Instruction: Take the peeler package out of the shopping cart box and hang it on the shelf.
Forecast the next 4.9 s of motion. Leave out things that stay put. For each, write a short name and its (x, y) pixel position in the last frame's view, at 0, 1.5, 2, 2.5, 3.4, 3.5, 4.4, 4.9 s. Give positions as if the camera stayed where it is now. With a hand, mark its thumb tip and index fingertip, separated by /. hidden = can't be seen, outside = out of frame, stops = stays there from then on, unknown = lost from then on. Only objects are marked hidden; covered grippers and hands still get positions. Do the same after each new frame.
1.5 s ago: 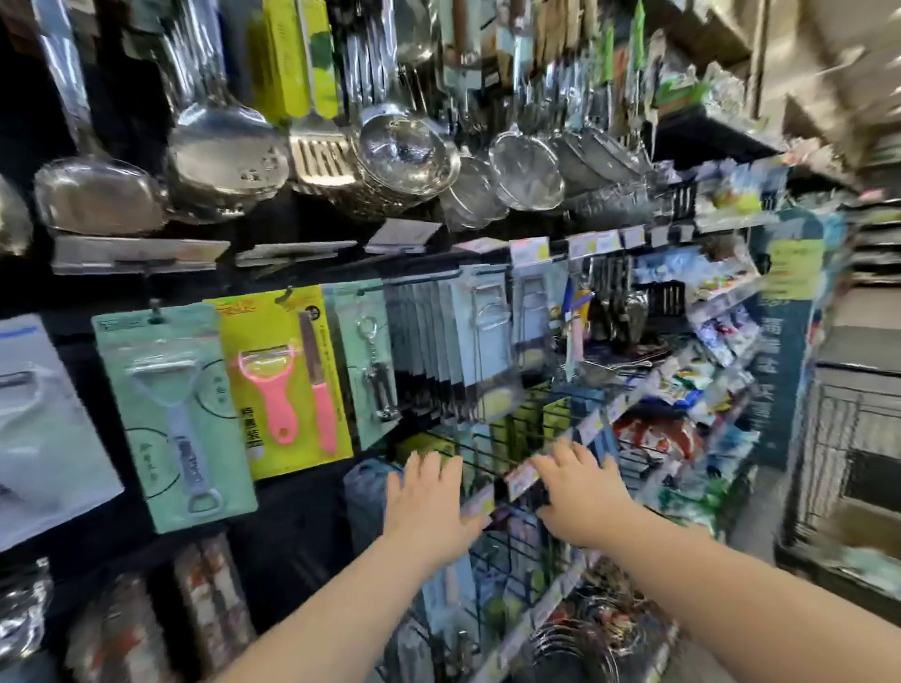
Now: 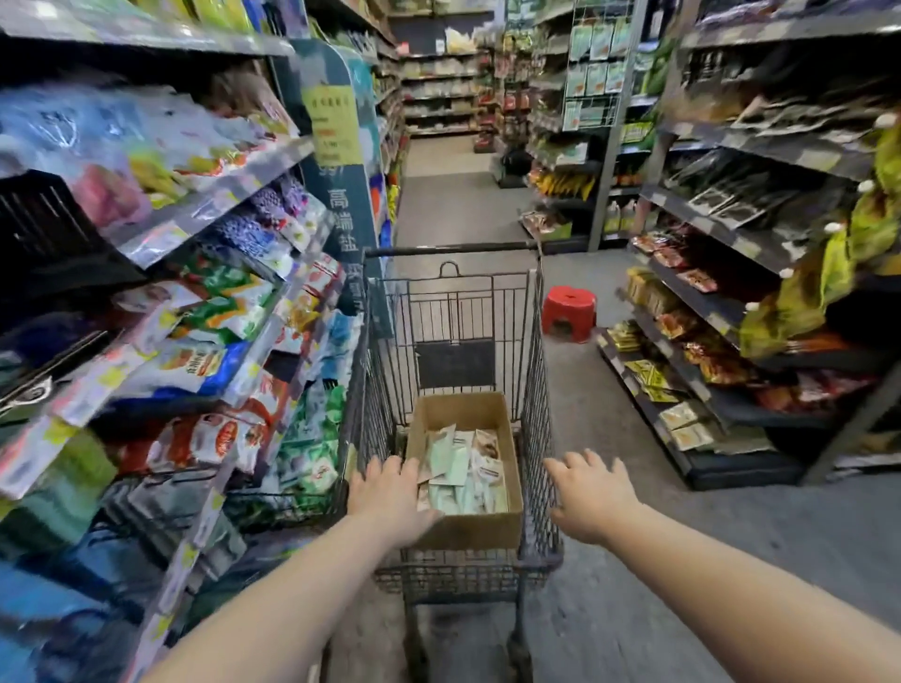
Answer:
mint green peeler package: (459, 459) (459, 459) (465, 454) (474, 447) (470, 365) (454, 364) hidden hidden
mint green peeler package: (439, 451) (441, 446) (444, 452) (453, 452) (426, 395) (408, 398) hidden hidden
left hand: (443, 505)/(414, 451) (442, 456)/(432, 458) (449, 464)/(432, 458) (453, 466)/(441, 454) (446, 408)/(392, 400) (429, 410)/(367, 403) unknown
right hand: (542, 498)/(543, 453) (472, 454)/(475, 453) (467, 458)/(468, 458) (476, 455)/(473, 451) (474, 367)/(465, 366) (457, 366)/(446, 365) unknown

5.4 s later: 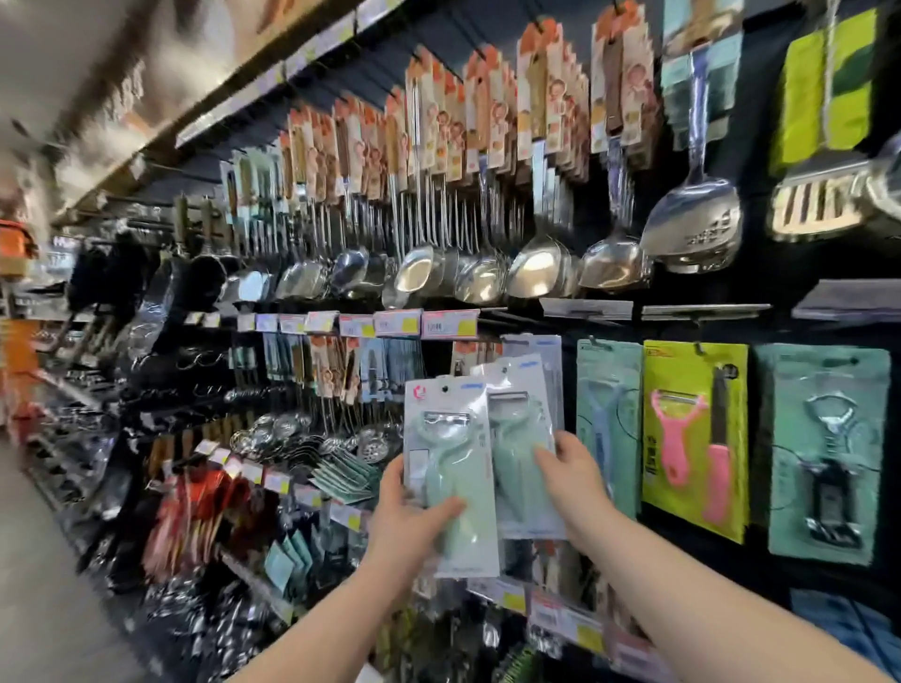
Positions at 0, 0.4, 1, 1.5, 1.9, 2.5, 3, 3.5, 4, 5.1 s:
mint green peeler package: (522, 446) (507, 406) (521, 402) (508, 366) (497, 336) hidden hidden hidden hidden hidden
mint green peeler package: (450, 476) (451, 436) (463, 425) (511, 417) (518, 409) (532, 405) (530, 390) stops
left hand: (463, 504)/(414, 450) (452, 455)/(416, 416) (448, 445)/(430, 406) (498, 437)/(480, 396) (507, 425)/(482, 385) (519, 414)/(497, 378) (645, 554)/(656, 496) unknown
right hand: (535, 445)/(531, 446) (522, 407)/(516, 410) (531, 404)/(536, 400) (506, 422)/(501, 412) (515, 411)/(515, 398) (531, 404)/(538, 395) (692, 574)/(727, 543) unknown

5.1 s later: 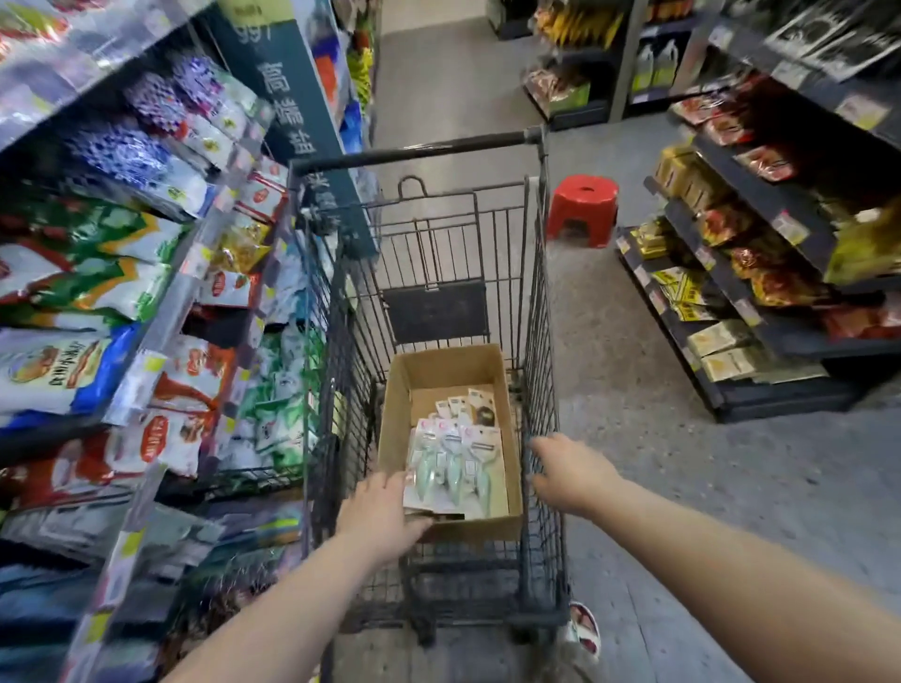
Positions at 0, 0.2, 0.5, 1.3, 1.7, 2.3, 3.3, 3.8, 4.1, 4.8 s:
mint green peeler package: (483, 472) (483, 472) (483, 472) (476, 469) (471, 472) (448, 401) hidden hidden hidden hidden
mint green peeler package: (453, 466) (453, 466) (453, 466) (446, 463) (431, 465) (394, 418) hidden hidden hidden hidden
left hand: (432, 513)/(401, 464) (453, 495)/(419, 461) (447, 476)/(425, 463) (454, 467)/(430, 460) (436, 469)/(424, 460) (396, 421)/(385, 409) unknown
right hand: (525, 468)/(524, 444) (515, 450)/(510, 437) (485, 461)/(483, 445) (471, 477)/(485, 468) (451, 481)/(493, 469) (444, 408)/(459, 389) unknown

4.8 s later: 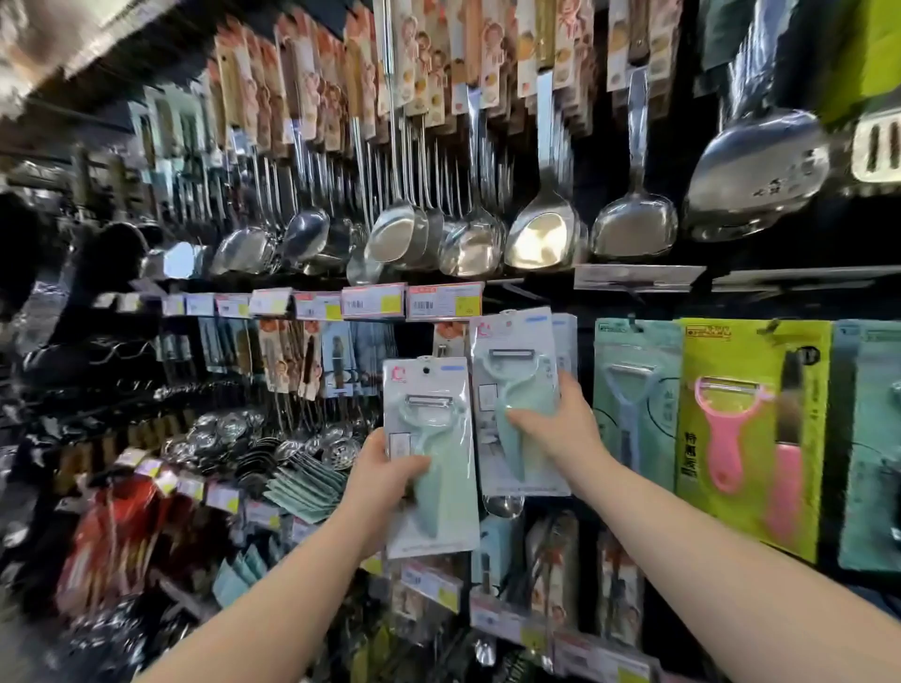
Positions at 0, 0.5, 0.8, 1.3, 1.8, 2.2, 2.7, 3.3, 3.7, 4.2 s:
mint green peeler package: (518, 403) (526, 395) (526, 379) hidden hidden hidden hidden hidden hidden hidden
mint green peeler package: (431, 456) (438, 428) (464, 429) (519, 396) (534, 400) (532, 382) (542, 387) hidden hidden hidden
left hand: (428, 463)/(416, 442) (427, 431)/(421, 412) (455, 436)/(451, 408) (506, 402)/(499, 373) (516, 396)/(502, 368) (519, 406)/(497, 370) outside unknown
right hand: (505, 409)/(530, 375) (517, 392)/(541, 367) (516, 391)/(537, 376) (528, 380)/(533, 365) (545, 378)/(547, 371) (562, 406)/(580, 383) outside unknown

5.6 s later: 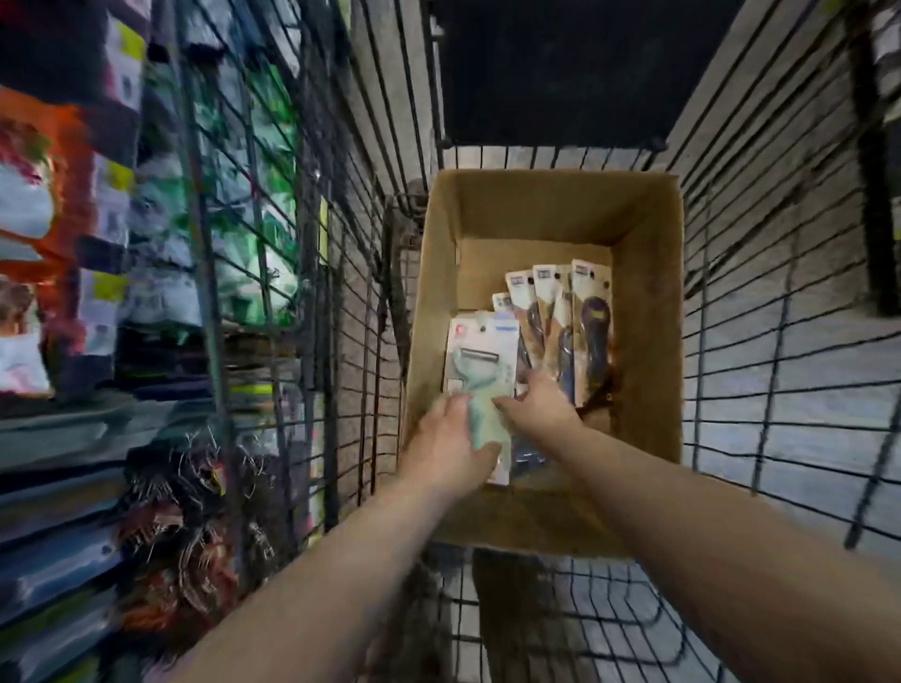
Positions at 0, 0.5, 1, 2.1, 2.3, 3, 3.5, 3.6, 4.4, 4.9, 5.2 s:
mint green peeler package: (481, 394) (586, 373) (580, 384) (337, 446) outside hidden hidden hidden hidden hidden hidden
mint green peeler package: hidden (483, 384) (500, 394) (151, 504) outside hidden hidden hidden hidden hidden hidden
left hand: (496, 438)/(465, 382) (494, 412)/(461, 386) (509, 414)/(480, 396) (227, 559)/(92, 489) outside unknown
right hand: (494, 395)/(505, 379) (619, 356)/(619, 348) (609, 370)/(601, 362) (359, 383)/(370, 336) outside unknown

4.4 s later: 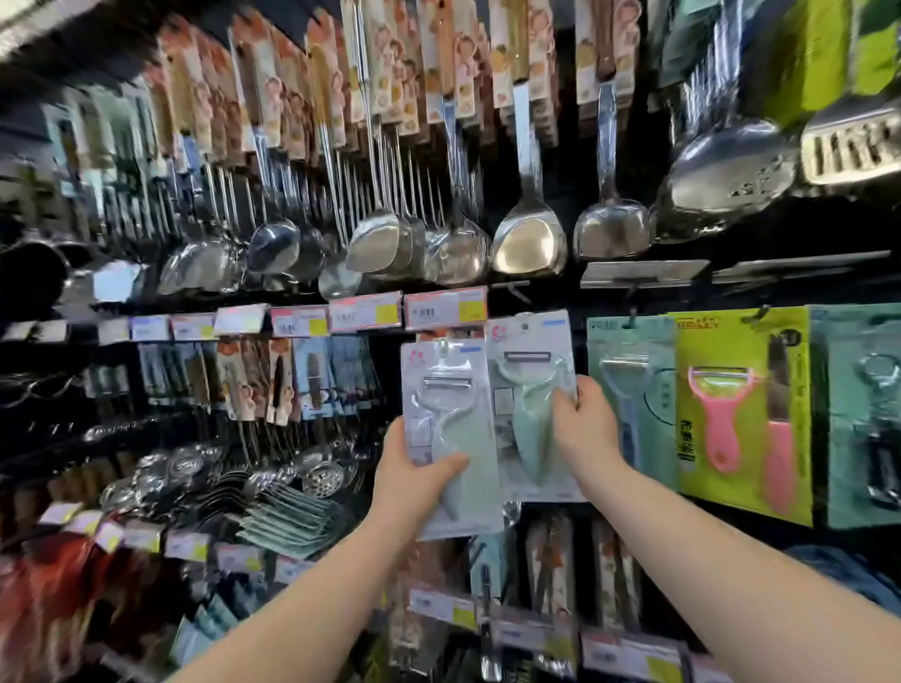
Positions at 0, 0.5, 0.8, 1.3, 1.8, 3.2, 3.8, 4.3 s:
mint green peeler package: (536, 406) (535, 404) (545, 391) (546, 349) hidden hidden hidden hidden
mint green peeler package: (452, 437) (461, 421) (472, 419) (504, 402) (525, 405) (520, 413) (522, 402) (529, 403)
left hand: (465, 457)/(433, 420) (471, 440)/(446, 400) (483, 437)/(455, 395) (524, 430)/(483, 381) (543, 427)/(495, 381) (537, 421)/(496, 381) (534, 409)/(510, 375) (546, 411)/(495, 375)
right hand: (561, 389)/(551, 383) (553, 385)/(545, 389) (556, 379)/(558, 378) (532, 411)/(535, 398) (547, 413)/(545, 416) (546, 416)/(548, 428) (548, 404)/(541, 412) (553, 404)/(555, 411)

